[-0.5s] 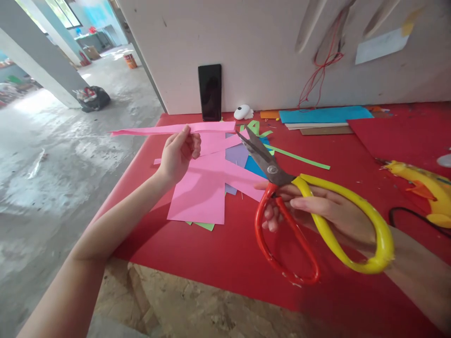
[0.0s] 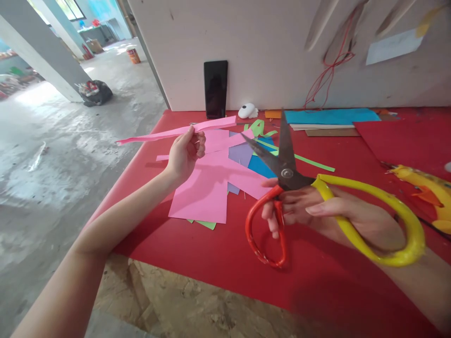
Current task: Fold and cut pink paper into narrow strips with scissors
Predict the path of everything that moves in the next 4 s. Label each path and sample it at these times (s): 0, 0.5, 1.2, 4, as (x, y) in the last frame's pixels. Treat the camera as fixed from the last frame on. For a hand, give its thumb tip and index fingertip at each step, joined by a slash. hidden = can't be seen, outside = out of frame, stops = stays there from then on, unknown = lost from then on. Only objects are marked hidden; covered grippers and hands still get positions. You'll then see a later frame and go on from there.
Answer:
folded pink paper strip: (182, 131) (190, 132) (188, 132) (202, 149)
scissors with red and yellow handles: (300, 185) (297, 188) (291, 195) hidden
left hand: (191, 125)/(200, 137) (205, 128)/(207, 154) (217, 138)/(200, 164) (221, 159)/(213, 181)
right hand: (298, 210)/(271, 198) (295, 206)/(263, 197) (293, 214)/(273, 215) unknown

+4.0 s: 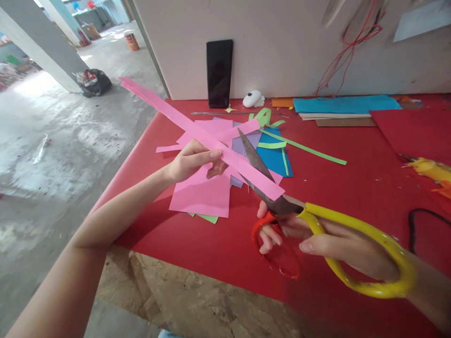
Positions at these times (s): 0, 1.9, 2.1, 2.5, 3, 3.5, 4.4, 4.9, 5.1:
folded pink paper strip: (204, 137) (205, 127) (199, 127) (192, 123) (193, 116) (194, 116) (263, 191) (287, 170) (269, 164)
scissors with red and yellow handles: hidden hidden hidden hidden (294, 203) (294, 191) (367, 141) (346, 155) (365, 153)
left hand: (225, 149)/(216, 173) (223, 137)/(220, 165) (223, 137)/(211, 172) (223, 140)/(209, 174) (221, 134)/(217, 160) (213, 118)/(212, 131) (244, 210)/(216, 209) (218, 177)/(243, 166) (211, 165)/(221, 168)

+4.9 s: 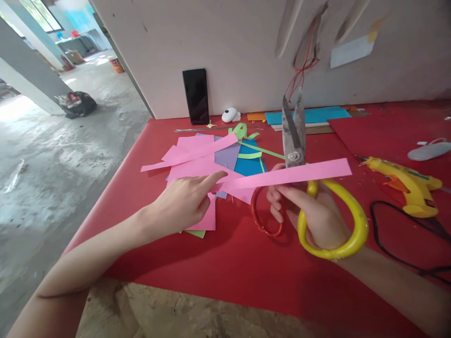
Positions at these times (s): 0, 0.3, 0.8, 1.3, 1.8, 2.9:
folded pink paper strip: (257, 180) (242, 176) (249, 192) (188, 128) (177, 130) (206, 169)
scissors with red and yellow handles: (297, 165) (309, 164) (290, 182) (280, 195) (276, 203) hidden
left hand: (200, 191)/(222, 179) (193, 181)/(204, 182) (242, 185)/(245, 188) (183, 121)/(199, 125) (212, 150)/(232, 161) (228, 178)/(228, 173)
right hand: (272, 183)/(278, 191) (285, 173)/(283, 171) (266, 189)/(261, 188) (267, 213)/(262, 212) (264, 212)/(256, 217) unknown

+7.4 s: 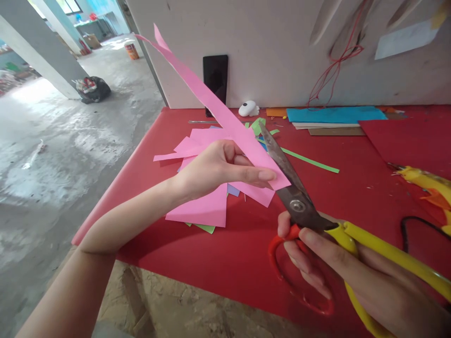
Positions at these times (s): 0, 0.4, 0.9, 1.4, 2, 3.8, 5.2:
folded pink paper strip: (223, 115) (225, 102) (231, 121) (233, 125) (236, 125) (247, 137) (259, 175)
scissors with red and yellow handles: (311, 218) (320, 219) (319, 222) (312, 218) (310, 215) (310, 213) (292, 192)
left hand: (283, 179)/(274, 184) (268, 138)/(254, 148) (269, 159)/(265, 162) (268, 160)/(263, 166) (266, 159)/(261, 164) (266, 149)/(255, 161) (248, 172)/(253, 175)
right hand: (296, 227)/(280, 237) (297, 231)/(283, 241) (303, 225)/(284, 244) (299, 226)/(291, 267) (293, 220)/(274, 232) (282, 217)/(290, 253) (303, 177)/(297, 184)

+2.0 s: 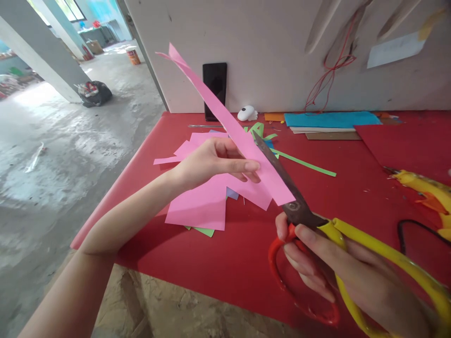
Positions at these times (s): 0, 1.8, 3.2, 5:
folded pink paper strip: (234, 131) (245, 143) (257, 179) (275, 179)
scissors with red and yellow handles: (306, 219) (305, 216) (289, 196) (289, 196)
left hand: (264, 164)/(259, 169) (263, 154)/(253, 165) (247, 175)/(252, 179) (235, 183)/(231, 195)
right hand: (291, 223)/(272, 235) (279, 220)/(288, 256) (300, 181)/(295, 188) (298, 185)/(284, 185)

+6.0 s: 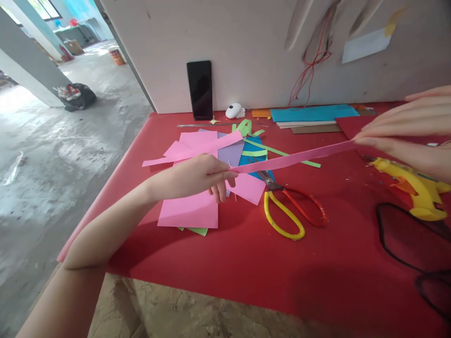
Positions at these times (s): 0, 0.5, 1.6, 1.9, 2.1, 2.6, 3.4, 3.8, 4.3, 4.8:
folded pink paper strip: (282, 161) (353, 195) (278, 181) (267, 191) (283, 203) (284, 168) (254, 194) (258, 195) (274, 173) (276, 137)
left hand: (239, 174)/(233, 194) (248, 201)/(234, 221) (219, 187)/(215, 203) (236, 191)/(228, 198) (246, 197)/(242, 209) (232, 175)/(210, 198) (233, 188)/(229, 202) (235, 192)/(234, 209) unknown
right hand: (357, 138)/(346, 146) (262, 193)/(255, 205) (297, 179)/(296, 176) (279, 184)/(275, 191) (265, 195)/(256, 203) (318, 151)/(312, 150) (268, 188)/(256, 199) (274, 190)/(266, 205) (306, 165)/(308, 175) unknown

